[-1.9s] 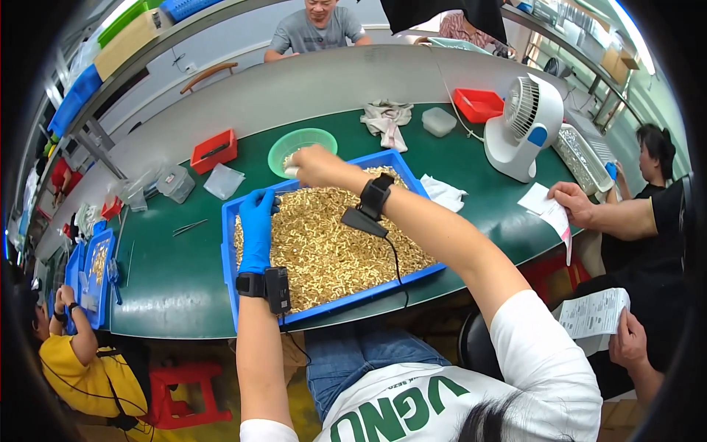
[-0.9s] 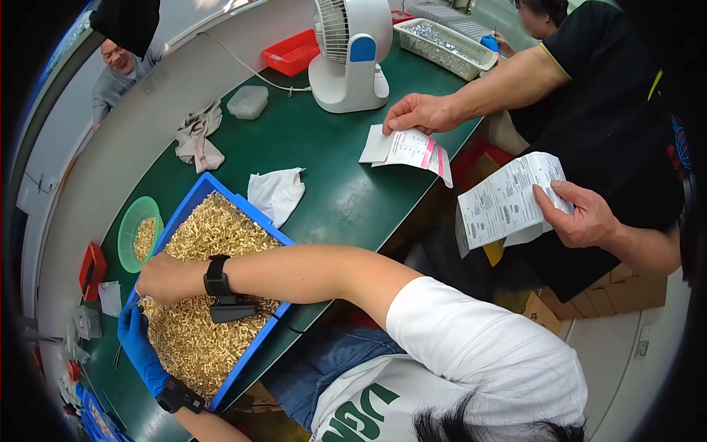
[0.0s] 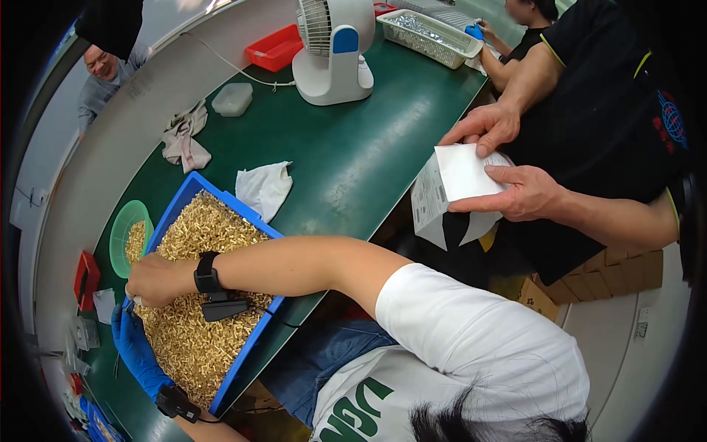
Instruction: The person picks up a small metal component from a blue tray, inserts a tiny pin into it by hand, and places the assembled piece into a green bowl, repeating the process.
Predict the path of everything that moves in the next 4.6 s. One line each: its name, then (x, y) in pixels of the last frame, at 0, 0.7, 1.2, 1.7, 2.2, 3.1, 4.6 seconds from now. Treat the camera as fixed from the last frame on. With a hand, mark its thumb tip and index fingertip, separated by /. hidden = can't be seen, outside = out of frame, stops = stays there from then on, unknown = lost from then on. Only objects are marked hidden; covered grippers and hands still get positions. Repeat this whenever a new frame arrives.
left hand: (124, 315)/(119, 303) (139, 313)/(129, 301) (132, 309)/(138, 305) (129, 310)/(136, 308) (129, 310)/(130, 301) (128, 312)/(130, 308) (134, 304)/(134, 295)

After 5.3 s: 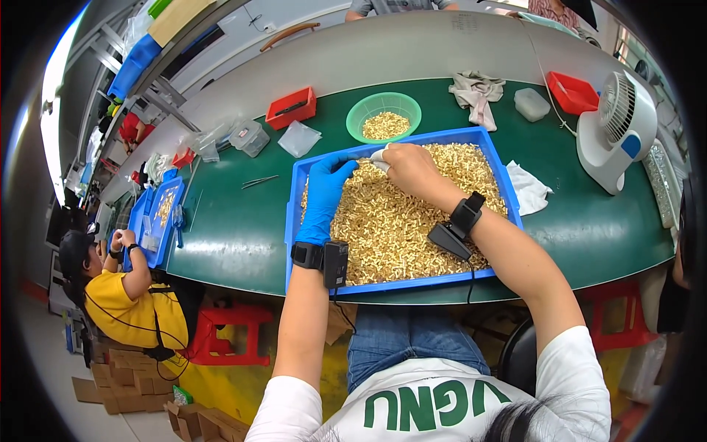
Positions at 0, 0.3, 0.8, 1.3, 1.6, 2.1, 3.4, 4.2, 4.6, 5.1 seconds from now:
thin metal pin tool: (363, 159) (354, 157) (354, 159) (346, 159) (361, 149) (361, 161) (363, 147) (383, 159) (377, 162) (350, 145)
left hand: (354, 162)/(357, 157) (342, 159)/(347, 153) (350, 166)/(354, 157) (333, 155)/(341, 152) (348, 147)/(355, 144) (347, 157)/(349, 154) (355, 143)/(360, 140) (375, 158)/(382, 156) (369, 160)/(376, 158) (346, 143)/(350, 143)
right hand: (380, 163)/(379, 159) (376, 161)/(374, 158) (365, 166)/(363, 158) (417, 128)/(414, 117) (562, 178)/(561, 171) (557, 191)/(561, 186) (564, 175)/(565, 172) outside outside (361, 152)/(364, 147)

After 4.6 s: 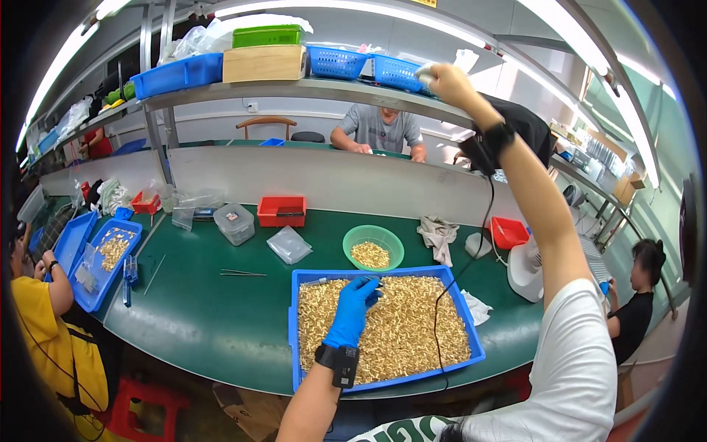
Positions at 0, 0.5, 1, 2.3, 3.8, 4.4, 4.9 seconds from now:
thin metal pin tool: (380, 283) (360, 265) (361, 270) (409, 240) (370, 282) (371, 274) (370, 276)
left hand: (375, 281)/(378, 280) (358, 263)/(360, 264) (363, 272)/(366, 270) (366, 301)/(361, 291) (367, 282)/(367, 277) (369, 275)/(369, 270) (366, 279)/(365, 274)
right hand: (423, 83)/(417, 78) (370, 273)/(369, 269) (371, 276)/(370, 275) (409, 243)/(407, 239) (375, 283)/(371, 281) (380, 275)/(376, 273) (382, 276)/(379, 272)

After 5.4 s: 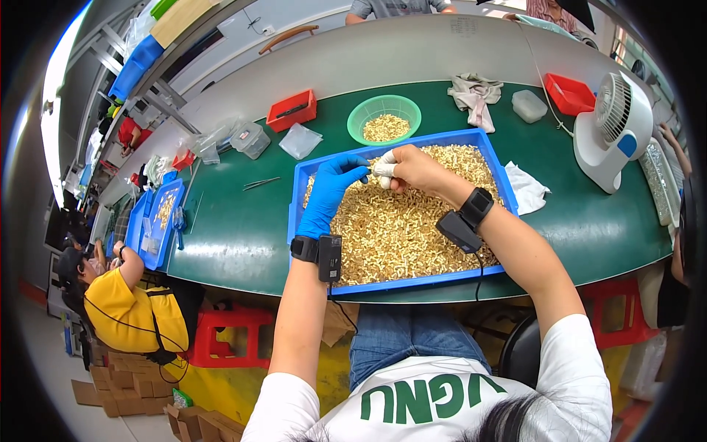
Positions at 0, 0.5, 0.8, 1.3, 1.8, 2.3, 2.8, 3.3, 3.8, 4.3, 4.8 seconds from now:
thin metal pin tool: (371, 166) (369, 160) (367, 156) (342, 150) (367, 158) (396, 97) (397, 118) (397, 118) (370, 157) stops
left hand: (365, 170)/(368, 165) (368, 162)/(371, 152) (360, 159)/(365, 152) (325, 149)/(327, 144) (356, 153)/(358, 147) (444, 213)/(448, 193) (448, 220)/(452, 205) (376, 196)/(374, 180) (357, 160)/(363, 159) (353, 156)/(360, 159) (360, 159)/(364, 158)
right hand: (376, 169)/(378, 178) (378, 161)/(373, 156) (379, 158)/(371, 154) (387, 144)/(388, 146) (376, 162)/(374, 162) (406, 114)/(398, 108) (406, 122)/(401, 114) (407, 121)/(402, 113) (388, 156)/(381, 149) (387, 157)/(382, 151) (380, 164)/(376, 165)

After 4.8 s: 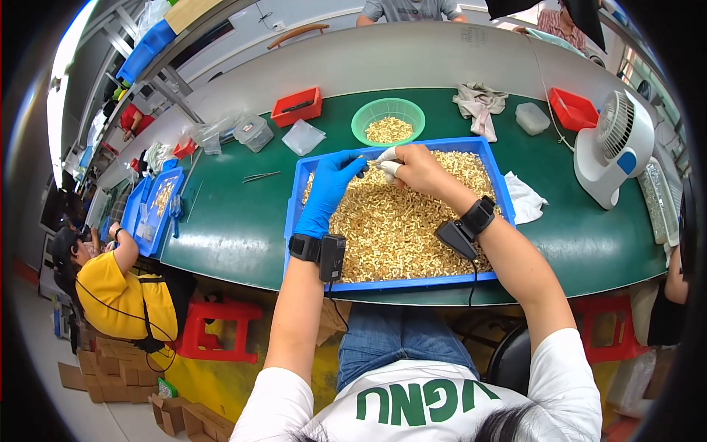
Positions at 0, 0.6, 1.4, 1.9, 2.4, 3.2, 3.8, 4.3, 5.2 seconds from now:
thin metal pin tool: (371, 161) (368, 154) (372, 162) (368, 153) (371, 160) (372, 162) (372, 160) (373, 157) (354, 158)
left hand: (362, 158)/(366, 157) (357, 156)/(362, 151) (366, 164)/(371, 158) (359, 156)/(366, 152) (362, 164)/(367, 155) (369, 165)/(372, 153) (365, 162)/(367, 161) (361, 156)/(366, 159) (348, 154)/(352, 161)
right hand: (382, 165)/(378, 165) (384, 159)/(380, 156) (380, 166)/(378, 166) (384, 158)/(378, 154) (389, 157)/(379, 146) (382, 160)/(369, 144) (382, 156)/(371, 139) (387, 150)/(377, 136) (393, 133)/(393, 134)

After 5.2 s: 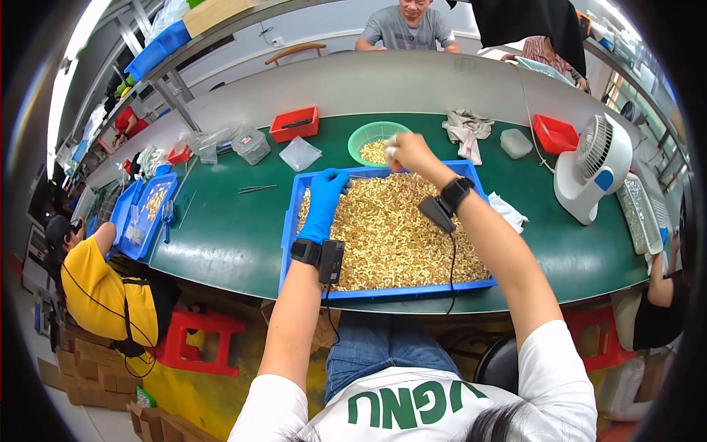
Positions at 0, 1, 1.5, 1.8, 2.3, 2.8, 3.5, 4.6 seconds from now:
thin metal pin tool: (350, 175) (366, 180) (366, 184) (369, 189) hidden hidden (364, 177) (368, 178)
left hand: (345, 171)/(348, 177) (355, 188)/(356, 186) (358, 190)/(357, 185) (362, 196)/(359, 191) (364, 198)/(360, 193) (360, 203)/(359, 193) (347, 174)/(351, 170) (356, 181)/(359, 177)
right hand: (388, 153)/(387, 154) (378, 185)/(373, 179) (379, 187)/(377, 182) (381, 191)/(379, 187) (384, 196)/(383, 193) (390, 169)/(384, 171) (382, 180)/(376, 175) (381, 181)/(378, 179)

